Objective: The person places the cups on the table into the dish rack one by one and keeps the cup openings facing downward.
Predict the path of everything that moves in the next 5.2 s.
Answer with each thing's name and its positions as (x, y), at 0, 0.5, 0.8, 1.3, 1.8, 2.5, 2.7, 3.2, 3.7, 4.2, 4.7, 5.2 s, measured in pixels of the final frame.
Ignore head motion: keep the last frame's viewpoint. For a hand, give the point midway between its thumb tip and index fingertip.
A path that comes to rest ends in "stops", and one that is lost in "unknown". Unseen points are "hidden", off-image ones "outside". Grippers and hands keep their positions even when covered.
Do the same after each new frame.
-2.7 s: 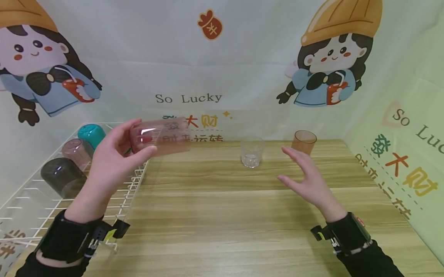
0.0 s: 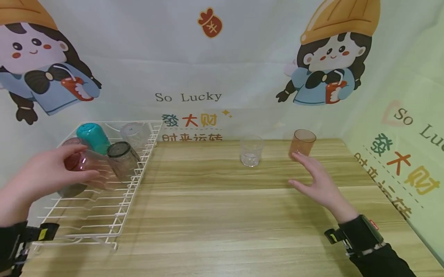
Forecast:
pink translucent plastic cup: (87, 167) (100, 166) (106, 171) (114, 176) (118, 178) (118, 178) (114, 180) stops
left hand: (101, 167) (101, 173) (107, 174) (113, 176) (117, 176) (121, 170) (121, 168) (120, 158) (124, 154) (132, 150) (145, 150) (158, 152)
right hand: (281, 166) (281, 163) (282, 158) (283, 156) (282, 156) (282, 156) (283, 155) (286, 151) (288, 148) (289, 145) stops

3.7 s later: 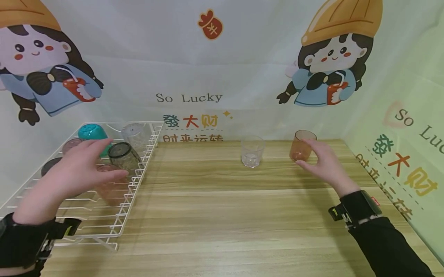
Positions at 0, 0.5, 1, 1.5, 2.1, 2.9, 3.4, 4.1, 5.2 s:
pink translucent plastic cup: (302, 145) (302, 145) (302, 145) (302, 145) (302, 145) (303, 145) (303, 146) (303, 147) (287, 150)
left hand: (125, 155) (132, 152) (145, 151) (158, 154) (168, 157) (179, 166) (186, 168) (197, 171) (207, 170)

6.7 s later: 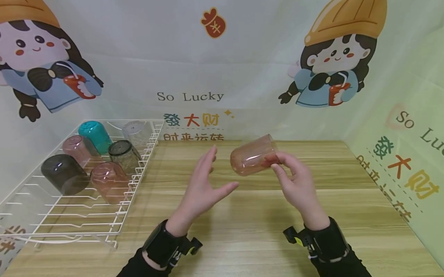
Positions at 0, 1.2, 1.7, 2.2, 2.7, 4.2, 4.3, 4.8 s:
pink translucent plastic cup: (255, 155) (242, 158) (241, 158) (239, 159) (234, 157) (199, 141) (196, 141) (174, 137)
left hand: (222, 161) (226, 157) (225, 156) (222, 156) (217, 153) (183, 139) (180, 139) (158, 134)

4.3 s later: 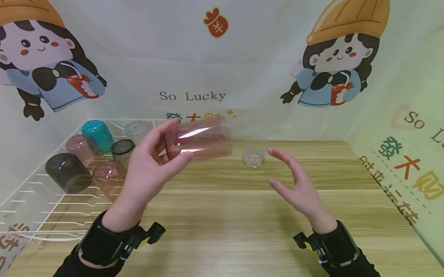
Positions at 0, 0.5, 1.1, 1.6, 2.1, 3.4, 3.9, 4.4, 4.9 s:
pink translucent plastic cup: (198, 139) (176, 135) (149, 138) (130, 144) (104, 156) hidden hidden (40, 197) (45, 202)
left hand: (183, 137) (160, 132) (136, 134) (120, 140) (94, 148) unknown
right hand: (263, 164) (264, 165) (265, 167) (269, 169) (271, 172) (271, 173) (271, 173) (270, 171) (270, 165)

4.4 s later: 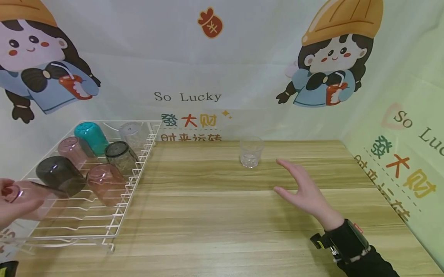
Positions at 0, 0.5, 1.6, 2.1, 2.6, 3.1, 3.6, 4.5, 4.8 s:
pink translucent plastic cup: (31, 202) (37, 207) (39, 206) (38, 206) (34, 206) stops
left hand: (40, 186) (37, 190) (40, 186) (43, 186) (27, 177) (40, 166) (76, 165) (133, 163) (147, 166)
right hand: (267, 172) (267, 166) (265, 162) (264, 158) (264, 157) (262, 157) (258, 158) (255, 160) (253, 160)

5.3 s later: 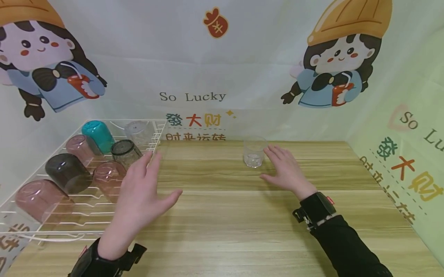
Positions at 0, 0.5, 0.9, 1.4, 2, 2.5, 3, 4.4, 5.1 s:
left hand: (169, 169) (185, 174) (193, 177) (206, 180) (213, 182) (216, 180) (220, 177) (225, 168) (224, 161)
right hand: (255, 160) (251, 159) (249, 156) (245, 153) (244, 152) (247, 154) (249, 156) stops

